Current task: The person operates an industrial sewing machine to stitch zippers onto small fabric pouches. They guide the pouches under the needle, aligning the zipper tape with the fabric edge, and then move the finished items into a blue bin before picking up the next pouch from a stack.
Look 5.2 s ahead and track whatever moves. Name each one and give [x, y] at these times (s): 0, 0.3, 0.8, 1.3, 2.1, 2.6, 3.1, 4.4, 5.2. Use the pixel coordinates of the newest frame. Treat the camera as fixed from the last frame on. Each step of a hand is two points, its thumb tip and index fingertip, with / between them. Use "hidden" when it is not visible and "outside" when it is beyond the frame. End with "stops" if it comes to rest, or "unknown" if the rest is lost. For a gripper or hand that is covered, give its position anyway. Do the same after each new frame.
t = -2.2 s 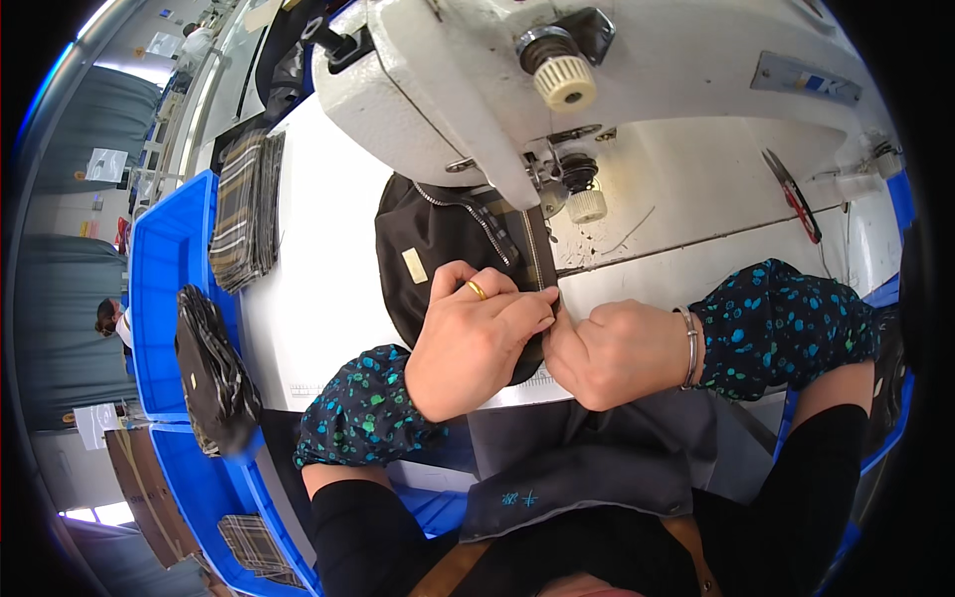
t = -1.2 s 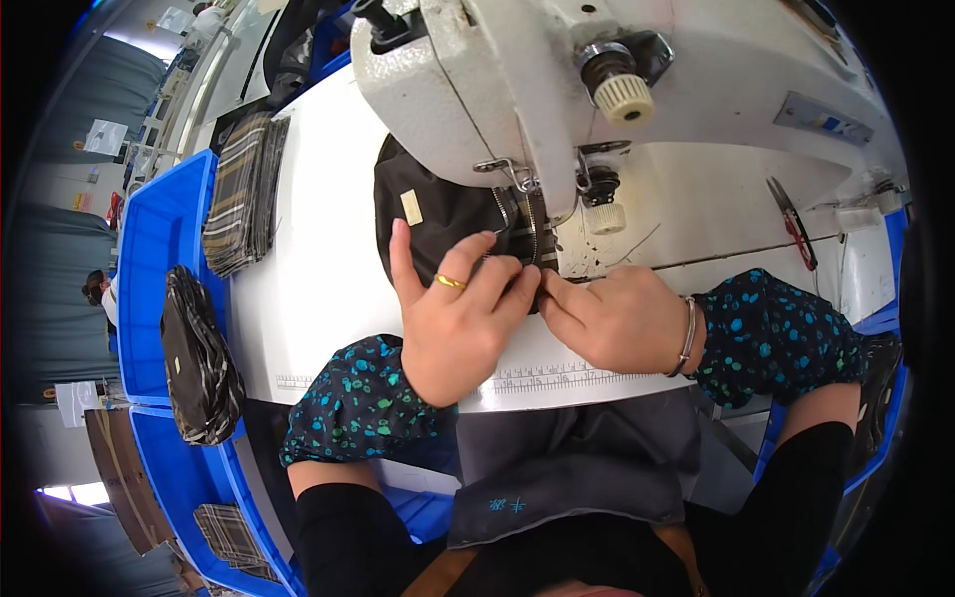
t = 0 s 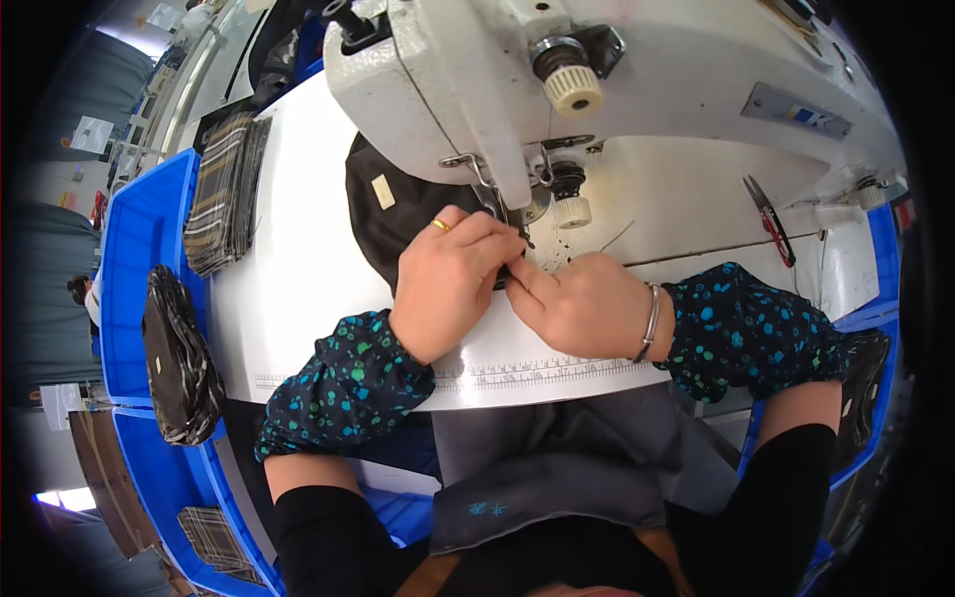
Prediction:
dark brown zippered pouch with pale label: [425, 216] [417, 198] [419, 189] [413, 188] [406, 208] [395, 228] [397, 235] [401, 255] [399, 251]
left hand: [494, 259]/[514, 244] [489, 231]/[507, 215] [484, 255]/[500, 225] [484, 258]/[506, 224] [490, 252]/[502, 217] [481, 249]/[492, 224] [484, 259]/[506, 220] [500, 266]/[510, 240] [506, 241]/[507, 226]
right hand: [537, 305]/[526, 282] [535, 278]/[524, 252] [542, 280]/[517, 258] [541, 285]/[517, 261] [535, 274]/[529, 261] [537, 267]/[540, 259] [547, 276]/[523, 258] [534, 307]/[532, 285] [533, 292]/[533, 269]

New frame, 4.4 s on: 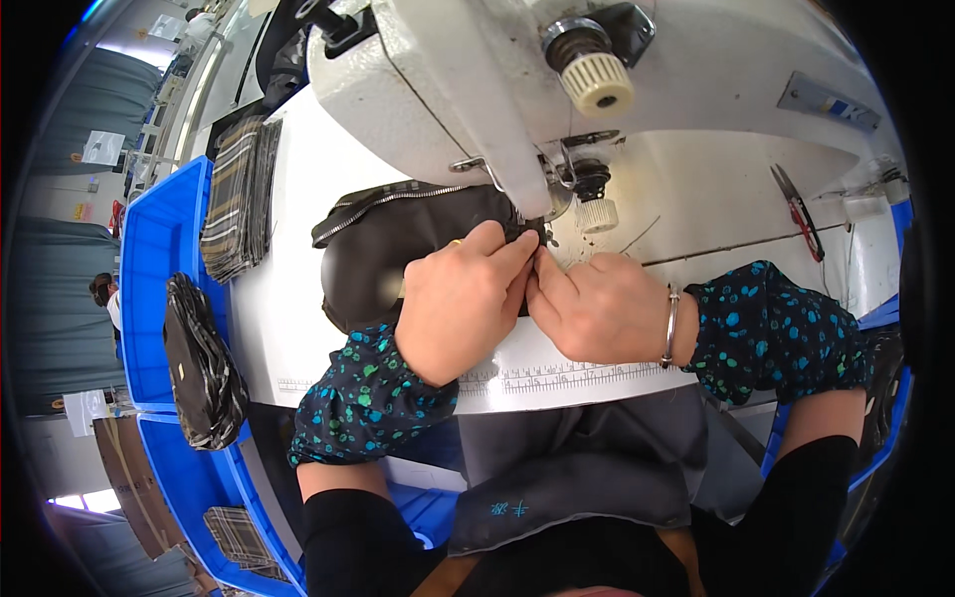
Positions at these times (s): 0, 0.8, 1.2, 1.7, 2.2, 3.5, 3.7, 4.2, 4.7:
dark brown zippered pouch with pale label: [418, 257] [416, 253] [416, 246] [422, 239] [425, 247] [421, 232] [423, 232] [415, 215] [408, 203]
left hand: [521, 265]/[530, 237] [526, 238]/[527, 223] [525, 229]/[530, 205] [504, 260]/[508, 231] [510, 272]/[534, 245] [508, 253]/[527, 228] [509, 250]/[534, 229] [510, 245]/[523, 219] [503, 227]/[519, 199]
right hand: [557, 306]/[555, 283] [556, 291]/[555, 267] [560, 280]/[543, 252] [561, 278]/[549, 249] [570, 310]/[554, 276] [556, 301]/[534, 264] [557, 303]/[537, 268] [564, 306]/[546, 273] [562, 300]/[548, 272]

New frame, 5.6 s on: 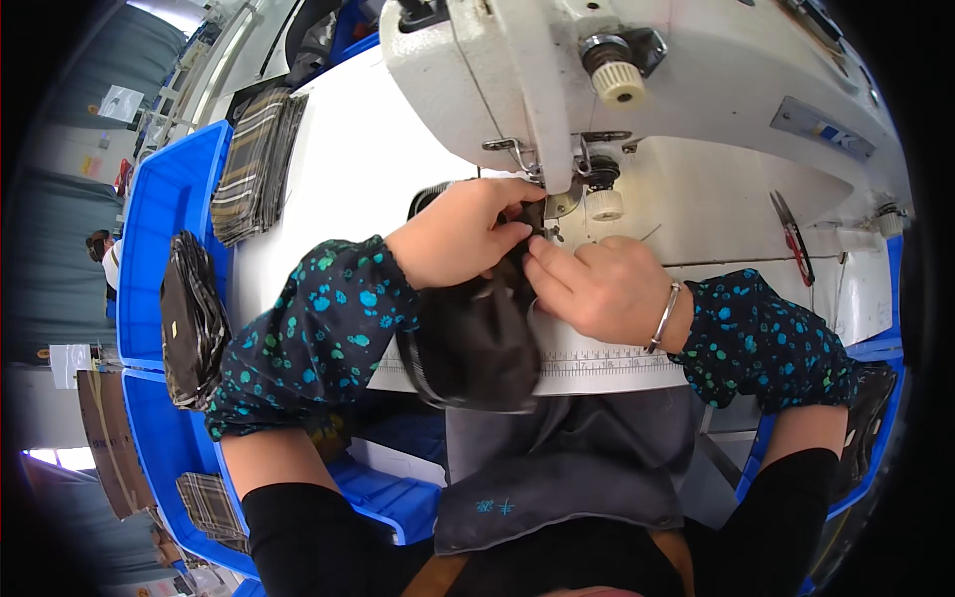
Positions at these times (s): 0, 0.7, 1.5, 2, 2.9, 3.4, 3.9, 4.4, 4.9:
dark brown zippered pouch with pale label: [470, 306] [473, 303] [482, 292] [478, 291] [479, 286] [477, 237] [475, 203] stops
left hand: [516, 237]/[533, 205] [511, 260]/[533, 223] [541, 286]/[545, 249] [509, 318]/[543, 272] [510, 320]/[546, 286] [510, 235]/[544, 216] [503, 278]/[533, 223] [495, 291]/[519, 267] [517, 308]/[536, 292]
right hand: [558, 291]/[540, 264] [558, 321]/[555, 294] [574, 335]/[578, 311] [567, 351]/[570, 324] [573, 360]/[578, 341] [572, 296]/[562, 264] [559, 287]/[534, 268] [576, 295]/[570, 281] [567, 320]/[576, 317]

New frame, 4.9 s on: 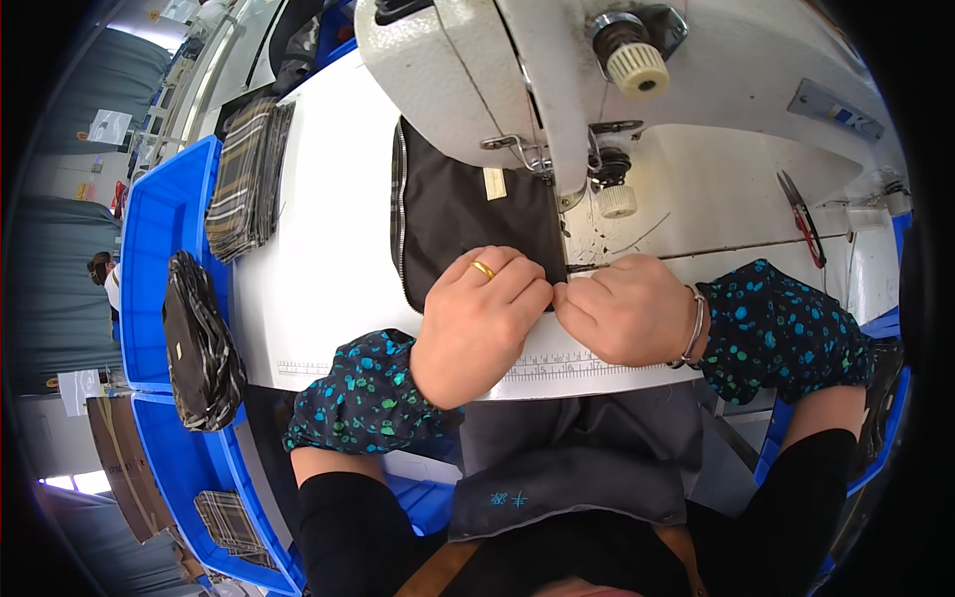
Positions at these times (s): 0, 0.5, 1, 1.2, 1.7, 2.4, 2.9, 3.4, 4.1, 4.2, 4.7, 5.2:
dark brown zippered pouch with pale label: [480, 206] [474, 180] [446, 147] [446, 152] [445, 221] hidden hidden [859, 458] stops
plaid fabric panel: [243, 178] [243, 178] [243, 178] [243, 178] [243, 178] [243, 178] [243, 178] [243, 178] [252, 165] [249, 166] [243, 201] [399, 285]
left hand: [524, 309]/[543, 291] [515, 265]/[538, 244] [505, 195]/[532, 176] [504, 198]/[532, 177] [514, 298]/[536, 266] [491, 334]/[493, 315] [503, 333]/[502, 314] [304, 241]/[299, 228] [257, 194]/[250, 202] [250, 191]/[245, 202] [291, 183]/[290, 197] [417, 260]/[387, 239]
right hand: [577, 318]/[586, 314] [580, 263]/[582, 258] [584, 246]/[589, 247] [585, 249]/[589, 247] [559, 255]/[570, 246] unknown

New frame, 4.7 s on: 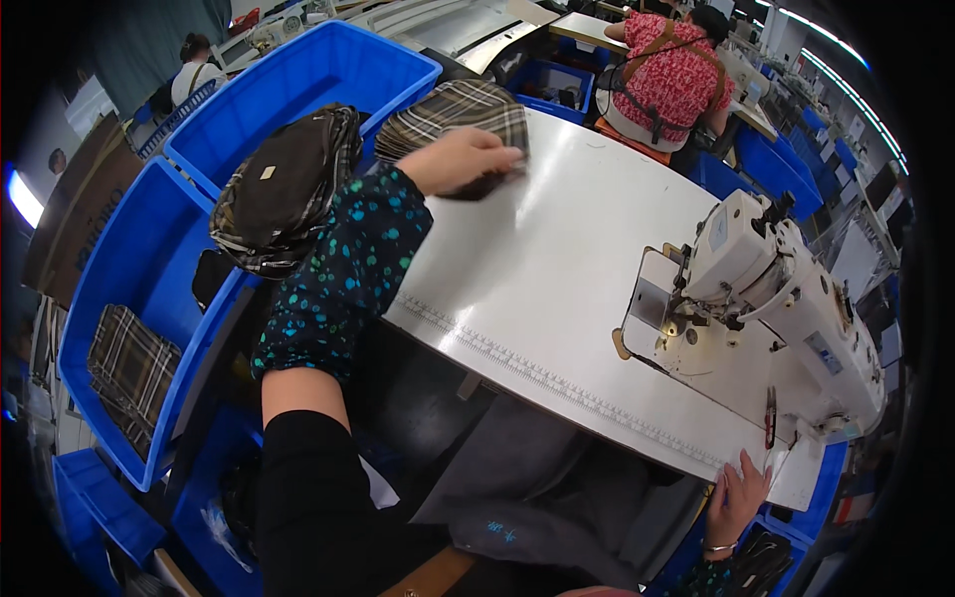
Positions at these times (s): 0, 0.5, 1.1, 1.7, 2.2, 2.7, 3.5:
plaid fabric panel: [460, 137] [534, 301] [555, 319] [578, 322] stops
dark brown zippered pouch with pale label: [281, 184] [281, 184] [299, 168] [538, 408] [546, 461] [549, 480] [587, 313]
left hand: [512, 168]/[494, 174] [555, 295]/[538, 265] [287, 121]/[269, 130] [455, 374]/[435, 346] [512, 448]/[508, 437] [503, 499]/[506, 487] [559, 290]/[566, 277]
right hand: [724, 480]/[729, 470] [543, 401]/[564, 362] [596, 389]/[605, 346] [643, 400]/[609, 391] [580, 489]/[579, 483] [596, 487]/[594, 487] [613, 386]/[613, 373]

